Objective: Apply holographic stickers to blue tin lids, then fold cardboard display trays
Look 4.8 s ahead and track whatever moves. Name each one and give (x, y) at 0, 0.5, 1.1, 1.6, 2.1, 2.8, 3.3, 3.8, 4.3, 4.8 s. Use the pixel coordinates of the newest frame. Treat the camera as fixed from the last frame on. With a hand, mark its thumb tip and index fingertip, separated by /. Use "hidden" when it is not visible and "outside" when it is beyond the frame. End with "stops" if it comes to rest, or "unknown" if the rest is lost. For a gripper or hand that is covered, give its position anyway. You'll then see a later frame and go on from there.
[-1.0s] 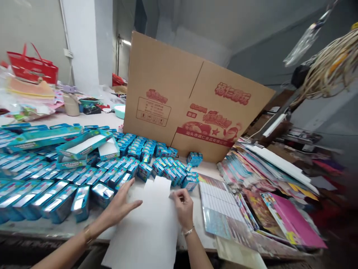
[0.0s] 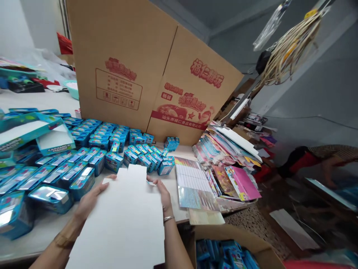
teal and white cardboard tray: (123, 224) (125, 230) (121, 235) (120, 238) (101, 241) (108, 234) (127, 231) (130, 227) (131, 231) (118, 242)
left hand: (112, 182)/(115, 175) (120, 183)/(123, 184) (119, 178)/(125, 175) (124, 178)/(128, 176) (121, 208)/(128, 197) (108, 216)/(112, 214) (123, 204)/(128, 203) (119, 195)/(123, 191) (119, 187)/(118, 182) (126, 184)/(129, 187)
right hand: (158, 181)/(153, 185) (145, 181)/(140, 187) (140, 178)/(134, 183) (128, 191)/(126, 190) (140, 203)/(141, 198) (134, 203)/(135, 202) (131, 209)/(127, 202) (135, 200)/(135, 182) (135, 188)/(132, 191) (136, 187)/(129, 190)

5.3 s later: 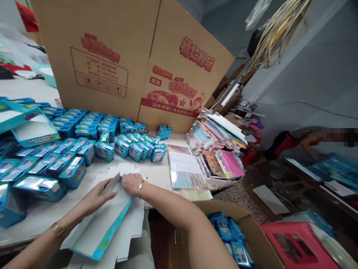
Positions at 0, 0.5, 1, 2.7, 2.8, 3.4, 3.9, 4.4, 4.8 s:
teal and white cardboard tray: (105, 219) (111, 204) (112, 203) (75, 132) stops
teal and white cardboard tray: (126, 232) (126, 232) (126, 232) (126, 232) (112, 201) (106, 202) (119, 202) (117, 207) (120, 215)
left hand: (115, 187)/(117, 179) (112, 194)/(117, 185) (91, 193)/(97, 198) (78, 221)/(70, 203) (89, 220)/(78, 202) (86, 177)/(90, 162) (105, 160)/(116, 158) (119, 161)/(116, 157) (121, 161)/(125, 160)
right hand: (125, 184)/(123, 181) (123, 189)/(124, 182) (124, 188)/(124, 187) (131, 182)/(139, 168) (134, 192)/(144, 176) (144, 174)/(148, 168) (147, 172)/(144, 164) (138, 165)/(129, 168) (125, 177)/(125, 173)

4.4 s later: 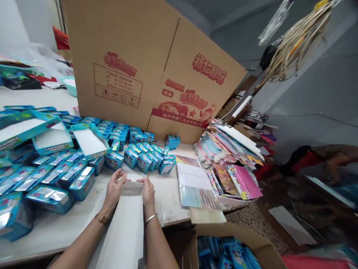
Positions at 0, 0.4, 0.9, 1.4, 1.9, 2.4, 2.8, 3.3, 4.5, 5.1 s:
teal and white cardboard tray: (124, 228) (127, 237) (107, 228) (112, 224) (137, 224) (118, 236) (117, 241) (112, 231) (113, 184) (96, 120)
teal and white cardboard tray: hidden hidden (116, 267) (116, 267) (116, 267) (116, 267) (116, 267) (116, 267) (116, 267) (117, 216)
left hand: (129, 173)/(125, 168) (131, 173)/(133, 171) (114, 207)/(127, 196) (105, 209)/(112, 208) (118, 191)/(118, 177) (121, 193)/(123, 190) (123, 188)/(126, 185) (113, 212)/(125, 199) (92, 179)/(92, 181) (84, 197)/(78, 175)
right hand: (147, 178)/(137, 180) (133, 190)/(132, 186) (143, 192)/(147, 192) (134, 200)/(133, 198) (140, 200)/(134, 181) (138, 188)/(134, 191) (127, 199)/(127, 193) (140, 204)/(142, 197) (148, 195)/(153, 187) (147, 198)/(155, 194)

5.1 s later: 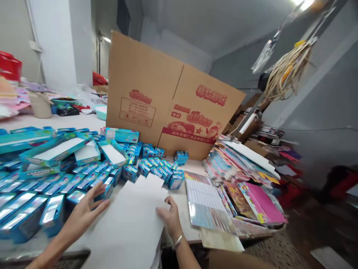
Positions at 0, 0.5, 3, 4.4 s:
teal and white cardboard tray: (131, 224) (134, 223) (125, 243) (138, 235)
left hand: (108, 201)/(104, 183) (123, 187)/(130, 179) (124, 227)/(126, 231) (127, 195)/(133, 191)
right hand: (158, 210)/(165, 207) (159, 203)/(160, 197) (144, 223)/(143, 220) (150, 194)/(147, 200)

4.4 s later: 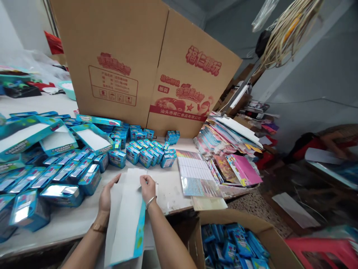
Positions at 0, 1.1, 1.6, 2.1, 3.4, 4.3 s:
teal and white cardboard tray: (126, 220) (126, 224) (123, 222) (126, 226) (123, 216) (127, 211)
left hand: (115, 180)/(123, 175) (133, 176)/(134, 175) (132, 175)/(133, 178) (132, 176)/(136, 176) (114, 207)/(124, 200) (116, 217)/(119, 206)
right hand: (141, 175)/(139, 181) (130, 189)/(129, 183) (137, 189)/(139, 184) (136, 189)/(135, 186) (145, 190)/(147, 187) (141, 196)/(139, 195)

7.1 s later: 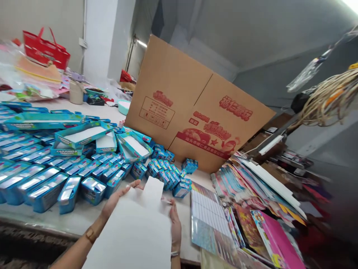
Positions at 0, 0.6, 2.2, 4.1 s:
teal and white cardboard tray: (137, 232) (142, 227) (130, 237) (152, 237)
left hand: (132, 187)/(139, 180) (141, 190)/(145, 194) (149, 201)/(151, 196) (147, 214)/(145, 194)

